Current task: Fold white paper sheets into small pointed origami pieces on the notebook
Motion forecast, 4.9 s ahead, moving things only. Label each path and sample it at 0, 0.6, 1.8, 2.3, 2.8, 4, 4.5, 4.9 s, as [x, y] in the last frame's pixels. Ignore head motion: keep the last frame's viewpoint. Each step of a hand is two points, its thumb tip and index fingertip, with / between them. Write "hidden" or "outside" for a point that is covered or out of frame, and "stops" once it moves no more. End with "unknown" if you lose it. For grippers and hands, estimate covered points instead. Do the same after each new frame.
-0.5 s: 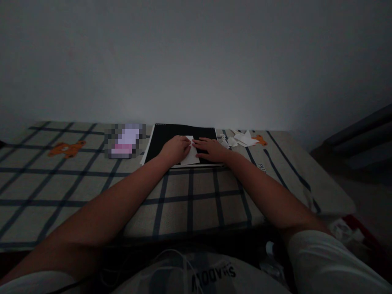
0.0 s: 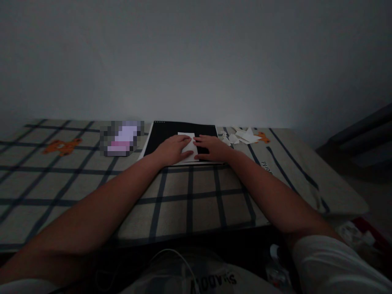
left hand: [192, 152]/[192, 140] [191, 147]/[184, 134] [184, 140]/[187, 127] [181, 140]/[184, 128] [184, 139]/[186, 131] [192, 148]/[194, 144] stops

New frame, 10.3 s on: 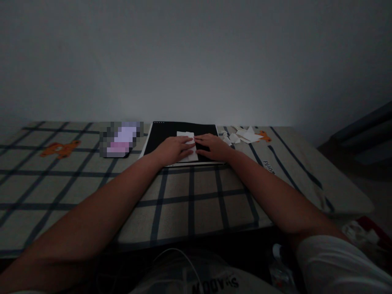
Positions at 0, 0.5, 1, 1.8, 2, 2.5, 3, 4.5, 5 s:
left hand: [192, 152]/[195, 145] [193, 151]/[195, 146] [193, 152]/[195, 143] [190, 152]/[192, 142] [191, 160]/[192, 142] [191, 150]/[192, 142] [191, 149]/[191, 136] [190, 144]/[190, 135] [187, 135]/[187, 135]

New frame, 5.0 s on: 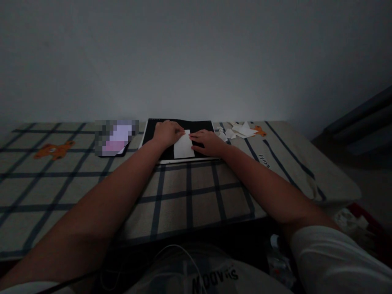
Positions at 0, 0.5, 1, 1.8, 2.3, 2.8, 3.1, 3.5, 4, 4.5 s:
left hand: [184, 132]/[183, 132] [183, 131]/[184, 131] [182, 138]/[183, 133] [185, 147]/[188, 133] [186, 156]/[188, 130] [187, 159]/[186, 131] [186, 157]/[185, 130] [188, 153]/[186, 131] [186, 146]/[187, 140] [186, 148]/[188, 141]

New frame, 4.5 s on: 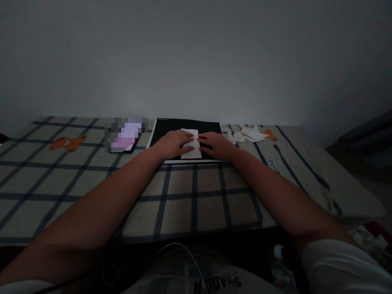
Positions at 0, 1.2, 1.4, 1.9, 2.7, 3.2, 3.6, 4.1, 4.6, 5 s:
white paper sheet: [191, 145] [192, 144] [194, 144] [194, 143] [202, 134] [201, 139] [202, 140] [201, 140] stops
left hand: [193, 148]/[195, 141] [194, 148]/[196, 141] [193, 145]/[193, 141] [192, 146]/[190, 144] [192, 140]/[199, 135] [196, 151]/[198, 144] [198, 153]/[199, 146] [197, 153]/[199, 144] [196, 155]/[199, 144] [195, 149]/[197, 145]
right hand: [200, 149]/[195, 141] [201, 149]/[196, 142] [201, 147]/[197, 144] [200, 157]/[196, 149] [209, 133]/[205, 135] [209, 137]/[208, 137] [208, 140]/[213, 142] [207, 141]/[210, 141] [206, 137]/[201, 136] [202, 142]/[200, 134]

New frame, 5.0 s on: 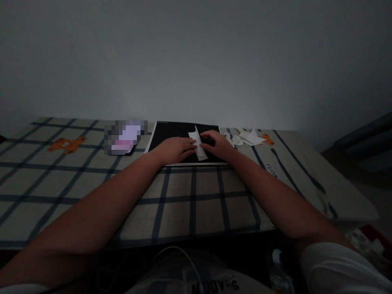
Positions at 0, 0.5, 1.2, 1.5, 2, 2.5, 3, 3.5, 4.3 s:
right hand: [201, 145]/[200, 137] [201, 148]/[194, 139] [199, 150]/[194, 142] stops

